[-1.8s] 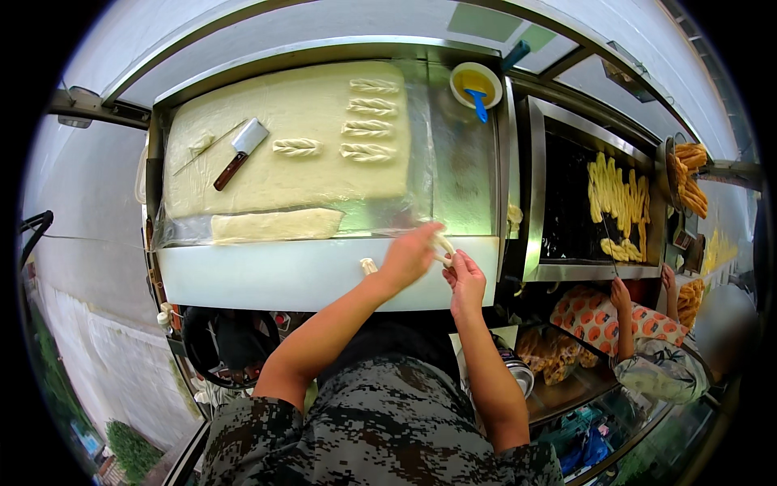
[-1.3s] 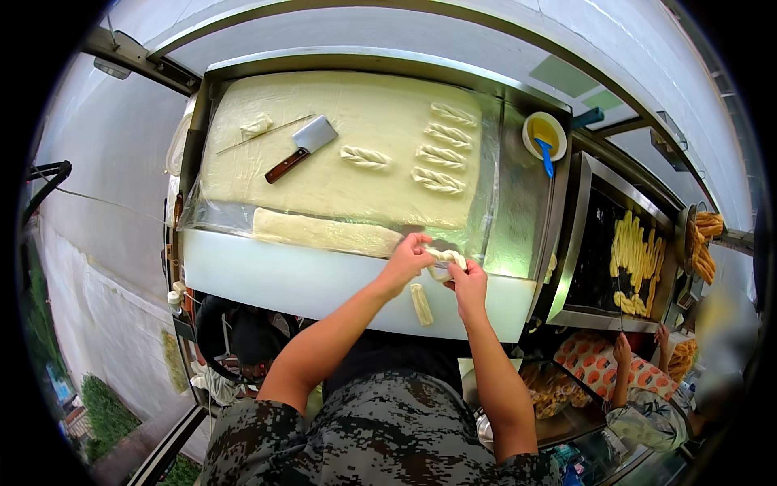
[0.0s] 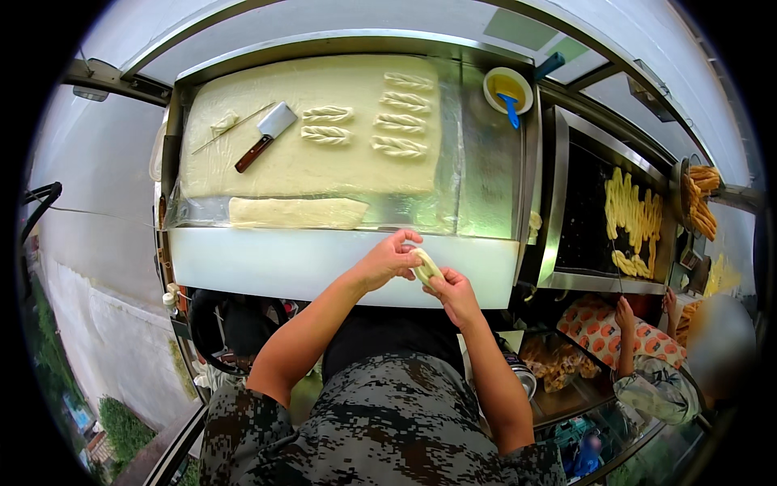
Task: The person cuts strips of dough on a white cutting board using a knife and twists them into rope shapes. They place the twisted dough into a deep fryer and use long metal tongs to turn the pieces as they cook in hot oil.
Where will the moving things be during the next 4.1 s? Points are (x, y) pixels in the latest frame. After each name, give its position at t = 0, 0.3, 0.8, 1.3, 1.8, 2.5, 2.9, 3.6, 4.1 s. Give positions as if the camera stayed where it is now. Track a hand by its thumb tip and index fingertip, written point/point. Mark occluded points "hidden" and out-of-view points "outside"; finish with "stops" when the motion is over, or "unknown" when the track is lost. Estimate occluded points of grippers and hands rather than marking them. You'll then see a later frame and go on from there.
twisted dough piece: (426, 267) (449, 261) (454, 253) (401, 214) (335, 94) stops
twisted dough piece: (398, 147) (398, 147) (398, 147) (398, 147) (398, 147) (436, 159) (483, 260) (482, 278) (469, 272)
left hand: (418, 259)/(420, 247) (434, 257)/(436, 248) (451, 265)/(451, 237) (377, 209)/(378, 192) (319, 102)/(319, 94) (436, 167)/(429, 160) (475, 244)/(473, 231) (457, 255)/(453, 247) (388, 189)/(383, 179)
right hand: (431, 280)/(427, 272) (462, 261)/(462, 249) (480, 246)/(449, 246) (423, 223)/(426, 215) (402, 126)/(401, 129) (472, 259)/(475, 254) (492, 265)/(482, 257) (502, 294)/(511, 285) (530, 333)/(537, 326)

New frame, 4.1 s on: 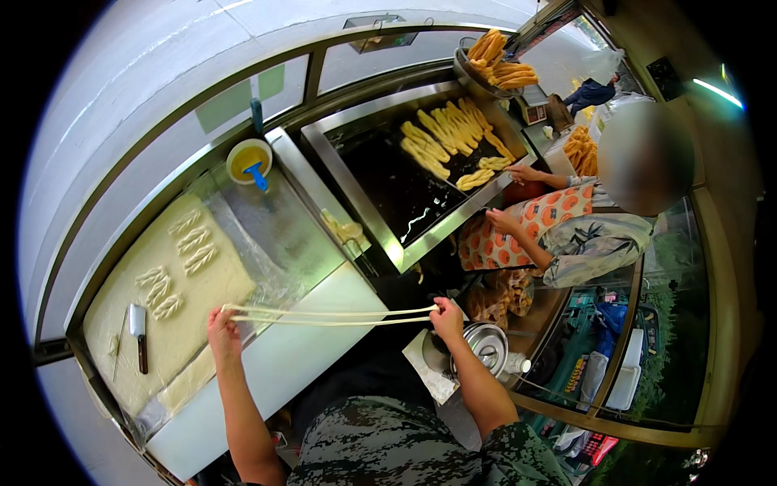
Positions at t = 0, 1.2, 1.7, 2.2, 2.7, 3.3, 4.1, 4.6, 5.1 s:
twisted dough piece: (330, 317) (401, 176) (406, 182) hidden hidden (392, 171) stops
twisted dough piece: (200, 259) (200, 259) (200, 259) (200, 269) (262, 252) (367, 262) (403, 177) (388, 187) (393, 186)
left hand: (229, 311)/(222, 307) (357, 135)/(354, 134) (383, 147)/(381, 143) (187, 274)/(186, 281) (262, 254)/(252, 248) (340, 270)/(335, 264) (315, 140)/(309, 140) (351, 146)/(350, 144) (377, 151)/(375, 150)
right hand: (435, 308)/(437, 297) (446, 200)/(450, 196) (429, 201)/(432, 198) (419, 257)/(418, 256) (317, 239)/(317, 226) (397, 253)/(397, 244) (507, 220)/(503, 213) (426, 211)/(429, 208) (419, 209)/(421, 207)

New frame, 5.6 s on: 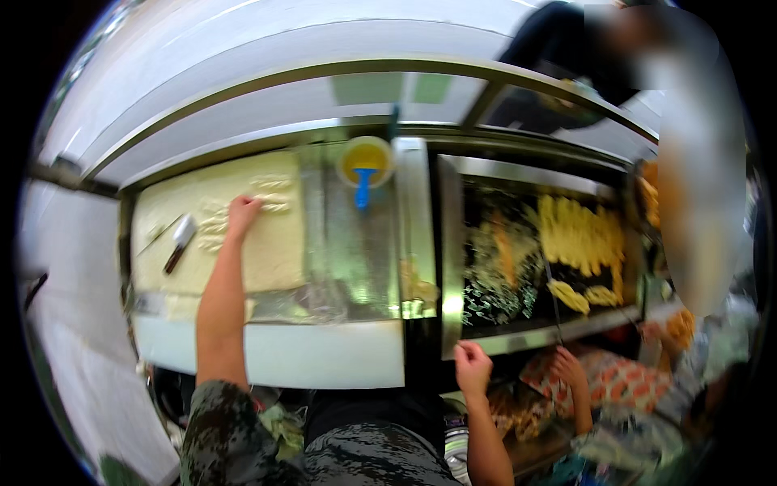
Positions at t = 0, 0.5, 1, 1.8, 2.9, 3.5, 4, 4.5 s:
twisted dough piece: (272, 204) (344, 264) (435, 326) (505, 260) hidden hidden hidden (478, 258)
twisted dough piece: (272, 183) (272, 183) (272, 183) (272, 183) (270, 185) (358, 262) (440, 338) (474, 303)
left hand: (258, 203)/(256, 206) (326, 261)/(335, 242) (400, 318)/(402, 307) (466, 173)/(465, 166) (257, 179)/(253, 189) (340, 253)/(342, 243) (411, 335)/(415, 328) (401, 223)/(400, 212)
right hand: (459, 347)/(460, 344) (383, 281)/(386, 267) (472, 337)/(478, 329) (537, 337)/(544, 329) (457, 350)/(458, 346) (397, 286)/(398, 269) (464, 341)/(471, 331) (536, 377)/(543, 370)

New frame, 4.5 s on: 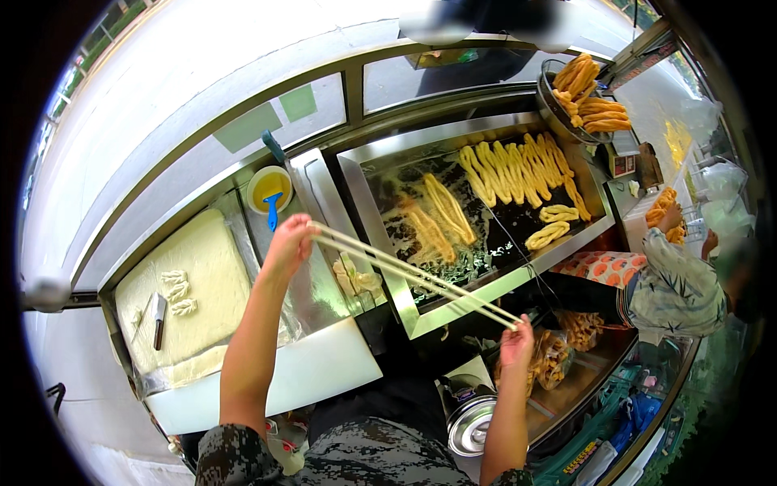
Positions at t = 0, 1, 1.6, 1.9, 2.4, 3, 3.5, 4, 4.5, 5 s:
twisted dough piece: (448, 208) (448, 208) (448, 208) (448, 208) (448, 208) (448, 208) (458, 193) (467, 190) stops
twisted dough piece: (427, 228) (427, 228) (427, 228) (427, 228) (427, 228) (427, 228) (427, 228) (427, 228) (448, 209) (455, 195)
twisted dough piece: (415, 275) (409, 251) hidden hidden hidden hidden (404, 240) stops
long thin metal turning rod: (330, 225) (330, 225) (330, 225) (334, 251) (417, 271) (462, 241) (455, 240) (446, 271) (451, 259) (425, 281)
long metal tongs: (516, 247) (516, 247) (516, 247) (516, 247) (516, 245) (513, 254) (520, 251) (508, 259) (511, 257) (497, 262)
left hand: (313, 228)/(310, 219) (384, 196)/(383, 197) (340, 322)/(337, 315) (362, 300)/(368, 293) (404, 331)/(408, 330) (448, 303)/(457, 304) (440, 306)/(432, 295) (434, 346)/(434, 339) (438, 329)/(431, 319) (425, 336)/(428, 331)
right hand: (520, 324)/(525, 314) (432, 284)/(437, 280) (383, 319)/(381, 319) (382, 331)/(376, 330) (531, 294)/(542, 275) (534, 299)/(529, 289) (542, 306)/(539, 293) (532, 301)/(527, 289) (535, 304)/(531, 291) (526, 309)/(521, 296)

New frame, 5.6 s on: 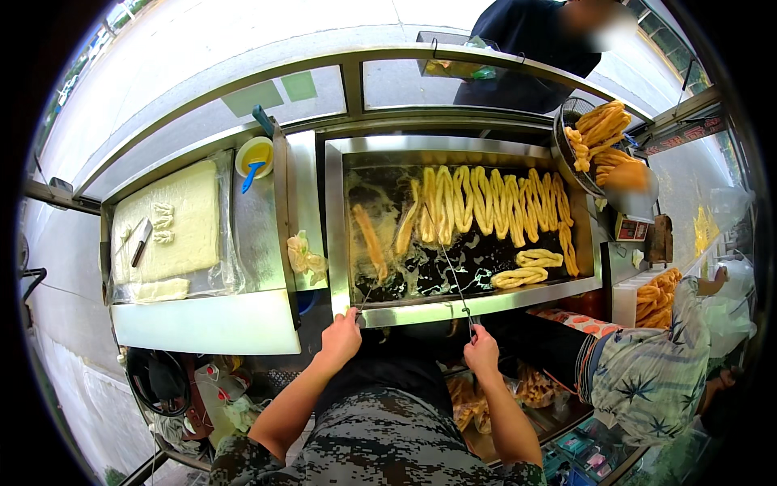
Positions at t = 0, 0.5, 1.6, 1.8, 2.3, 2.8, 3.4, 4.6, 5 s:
twisted dough piece: (446, 204) (446, 204) (446, 204) (446, 204) (446, 204) (446, 204) (448, 207) (404, 206) (404, 206)
twisted dough piece: (429, 204) (429, 204) (429, 204) (429, 204) (429, 204) (429, 204) (432, 210) (386, 210) (386, 210)
twisted dough piece: (408, 221) (418, 210) (418, 210) (418, 210) (418, 210) (418, 210) (416, 208) (372, 209) (372, 209)
twisted dough piece: (370, 241) (370, 241) (379, 240) (380, 234) (380, 216) (390, 213) (401, 205) (358, 207) (358, 207)
long thin metal turning rod: (380, 265) (354, 264) (347, 268) (352, 261) (352, 275) (365, 267) (411, 247) (430, 238) (411, 245)
long metal tongs: (458, 284) (470, 288) (449, 290) (452, 290) (450, 289) (453, 287) (485, 282) (446, 271) (436, 271)
left hand: (360, 326)/(357, 314) (347, 321)/(350, 310) (338, 336)/(333, 323) (343, 329)/(338, 316) (348, 330)/(359, 326) (347, 333)/(340, 318) (381, 312)/(383, 305) (401, 294)/(404, 287) (383, 286)/(396, 290)
right hand: (473, 343)/(473, 327) (472, 340)/(471, 326) (469, 343)/(467, 328) (470, 343)/(469, 328) (470, 343)/(469, 328) (471, 339)/(469, 323) (493, 353)/(495, 336) (454, 337)/(454, 323) (443, 338)/(443, 323)

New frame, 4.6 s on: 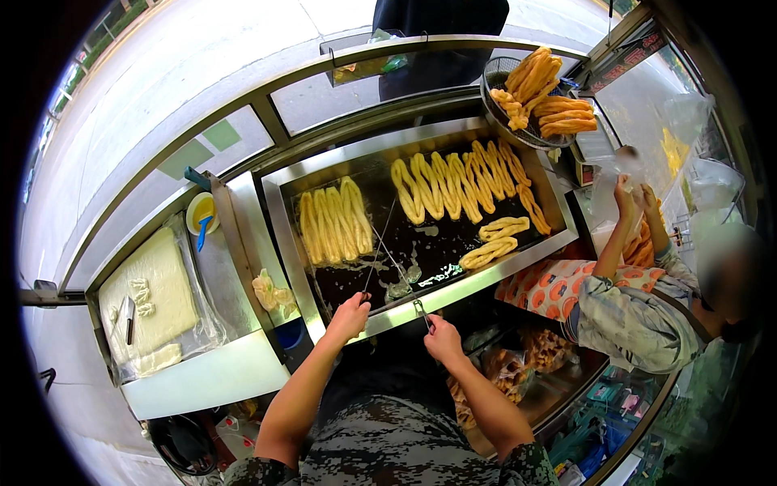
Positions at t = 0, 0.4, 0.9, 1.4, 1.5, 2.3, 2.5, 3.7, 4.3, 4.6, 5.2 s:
long thin metal turning rod: (381, 243) (362, 256) (396, 236) (378, 245) (362, 246) (399, 230) (392, 235) (426, 237) (454, 215) (433, 206) (473, 207)
long metal tongs: (402, 272) (391, 276) (393, 275) (392, 279) (392, 279) (394, 281) (393, 281) (392, 274) (384, 260) (381, 258) (407, 307)
long golden fried dough loop: (407, 191) (400, 198) (373, 207) stops
long golden fried dough loop: (426, 186) (426, 186) (426, 186) (424, 191) (417, 196) (415, 206) stops
left hand: (367, 305)/(370, 296) (346, 303)/(361, 303) (380, 296)/(383, 291) (363, 293)/(373, 292) (356, 301)/(361, 294) (386, 270)/(396, 271) (386, 284)/(389, 280) (412, 283)/(416, 278) (434, 249)/(444, 253) (426, 259)/(425, 257) (466, 229)/(473, 234)
right hand: (433, 332)/(430, 317) (423, 335)/(419, 320) stops

